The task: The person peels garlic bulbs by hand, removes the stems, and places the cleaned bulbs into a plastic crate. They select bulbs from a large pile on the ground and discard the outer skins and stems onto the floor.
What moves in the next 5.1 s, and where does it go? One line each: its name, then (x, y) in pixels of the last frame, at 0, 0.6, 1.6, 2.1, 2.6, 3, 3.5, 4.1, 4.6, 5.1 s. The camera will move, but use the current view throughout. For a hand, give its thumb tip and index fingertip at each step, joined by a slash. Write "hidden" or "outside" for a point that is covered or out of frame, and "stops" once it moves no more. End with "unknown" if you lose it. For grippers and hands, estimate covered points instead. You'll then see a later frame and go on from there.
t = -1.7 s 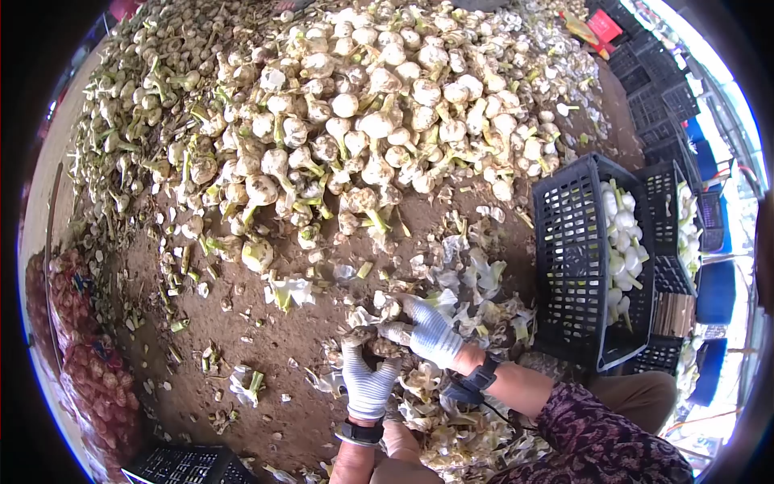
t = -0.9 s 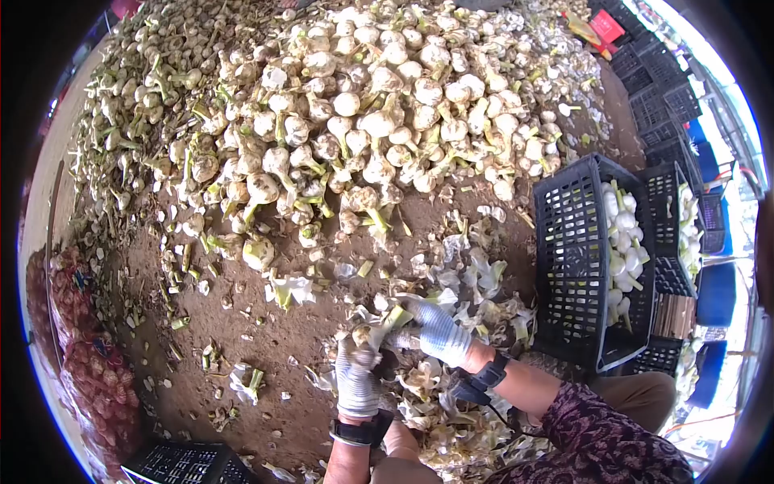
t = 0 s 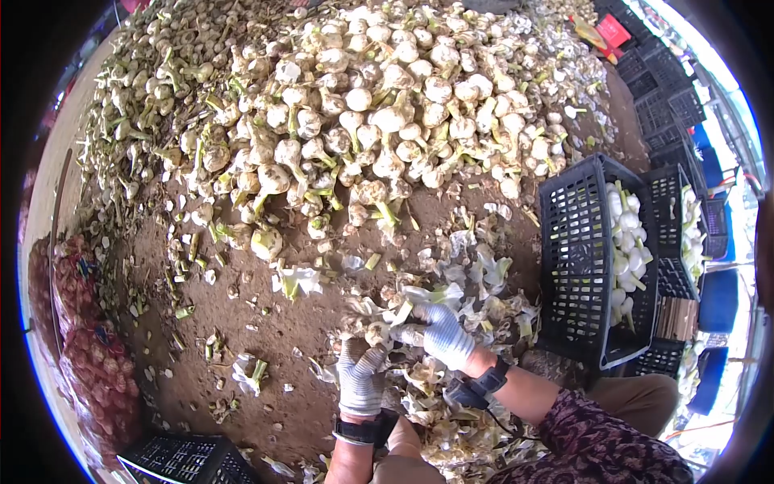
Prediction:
garlic bulb with green stem: (377, 334) (375, 337) outside hidden hidden hidden hidden hidden hidden hidden
small garlic bulb with green stem: (358, 215) (358, 215) (358, 215) (352, 212) (347, 281) (347, 322) (357, 325) (348, 331) (355, 325) (367, 312)
small knife: hidden hidden hidden hidden hidden (352, 301) (363, 314) hidden hidden hidden
left hand: (381, 347)/(373, 329) (384, 347)/(363, 332) outside (315, 347)/(312, 327) (334, 324)/(322, 303) (357, 328)/(329, 307) (368, 332)/(342, 314) (333, 329)/(349, 325) (354, 332)/(346, 319) (383, 353)/(379, 341)
right hand: (391, 332)/(390, 314) (395, 332)/(388, 300) (402, 304)/(396, 291) (342, 223)/(346, 200) (342, 282)/(334, 258) (356, 299)/(354, 284) (370, 310)/(363, 289) (371, 322)/(350, 296) (369, 304)/(363, 299) (378, 291)/(370, 289)

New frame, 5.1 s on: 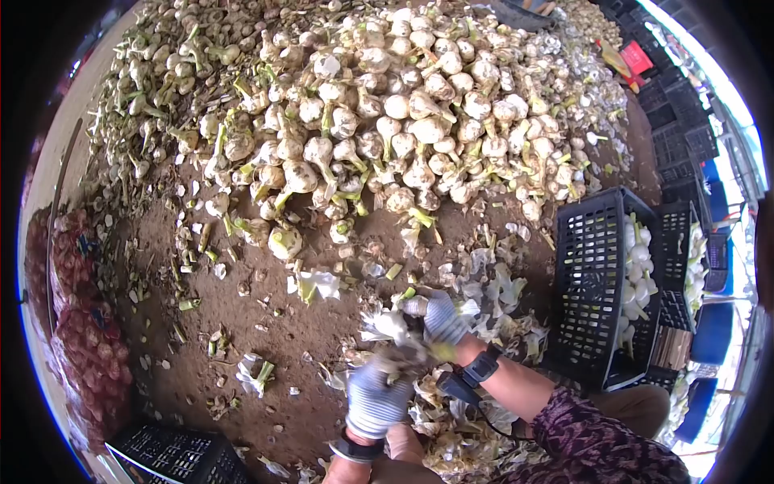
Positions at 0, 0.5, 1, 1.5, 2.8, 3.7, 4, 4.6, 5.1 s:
small garlic bulb with green stem: (389, 324) (387, 319) (377, 326) (381, 335) (381, 334) (380, 337) (381, 344) hidden hidden
large garlic bulb with green stem: (400, 198) (400, 198) (400, 198) (400, 198) (400, 198) (400, 198) (400, 198) (391, 191) (374, 335)
small brownish garlic bulb: (428, 198) (428, 198) (428, 198) (428, 198) (428, 198) (428, 198) (428, 198) (391, 226) (353, 254)
left hand: (410, 369)/(410, 359) (391, 357)/(361, 332) (355, 343)/(364, 342) (373, 347)/(382, 349) (381, 351)/(375, 354) (379, 353)/(378, 348) (354, 345)/(360, 342) (362, 358)/(366, 343) (393, 359)/(360, 317)
right hand: (406, 305)/(397, 303) (411, 299)/(402, 300) (395, 311)/(389, 300) (397, 320)/(396, 315) (399, 321)/(400, 322) (399, 320)/(402, 322) (402, 325)/(403, 329) (407, 211)/(390, 187) (401, 308)/(383, 321)

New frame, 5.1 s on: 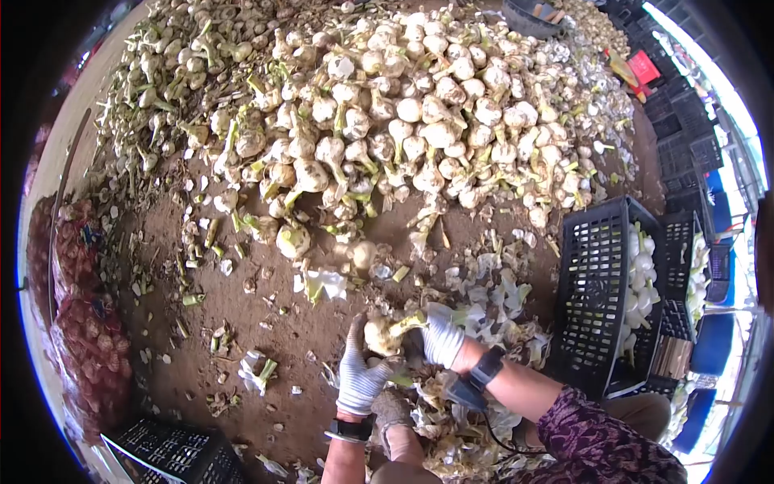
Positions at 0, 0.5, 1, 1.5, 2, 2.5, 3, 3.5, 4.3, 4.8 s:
small garlic bulb with green stem: hidden hidden hidden hidden (378, 411) (380, 415) (381, 418) (386, 406) (409, 403) (397, 382)
large garlic bulb with green stem: (381, 336) (392, 362) (394, 375) (390, 382) (390, 392) (388, 377) (388, 391) (410, 391) (453, 383) (481, 345)
small brownish garlic bulb: (363, 254) (370, 318) stops
small knife: hidden (386, 341) (399, 354) (389, 359) hidden hidden hidden hidden hidden hidden
left hand: (400, 360)/(368, 318) (409, 370)/(372, 342) (410, 381)/(374, 354) (405, 386)/(373, 358) (375, 391)/(377, 366) (401, 392)/(364, 352) (368, 400)/(387, 374) (381, 380)/(387, 368) (413, 385)/(418, 377) (406, 403)/(395, 397)
right hand: (409, 309)/(390, 323) (401, 344)/(403, 315) (404, 354)/(403, 319) (398, 362)/(396, 324) (411, 373)/(401, 334) (411, 371)/(402, 354) (412, 353)/(402, 320) (427, 361)/(414, 351) (463, 350)/(449, 335) (501, 321)/(489, 316)

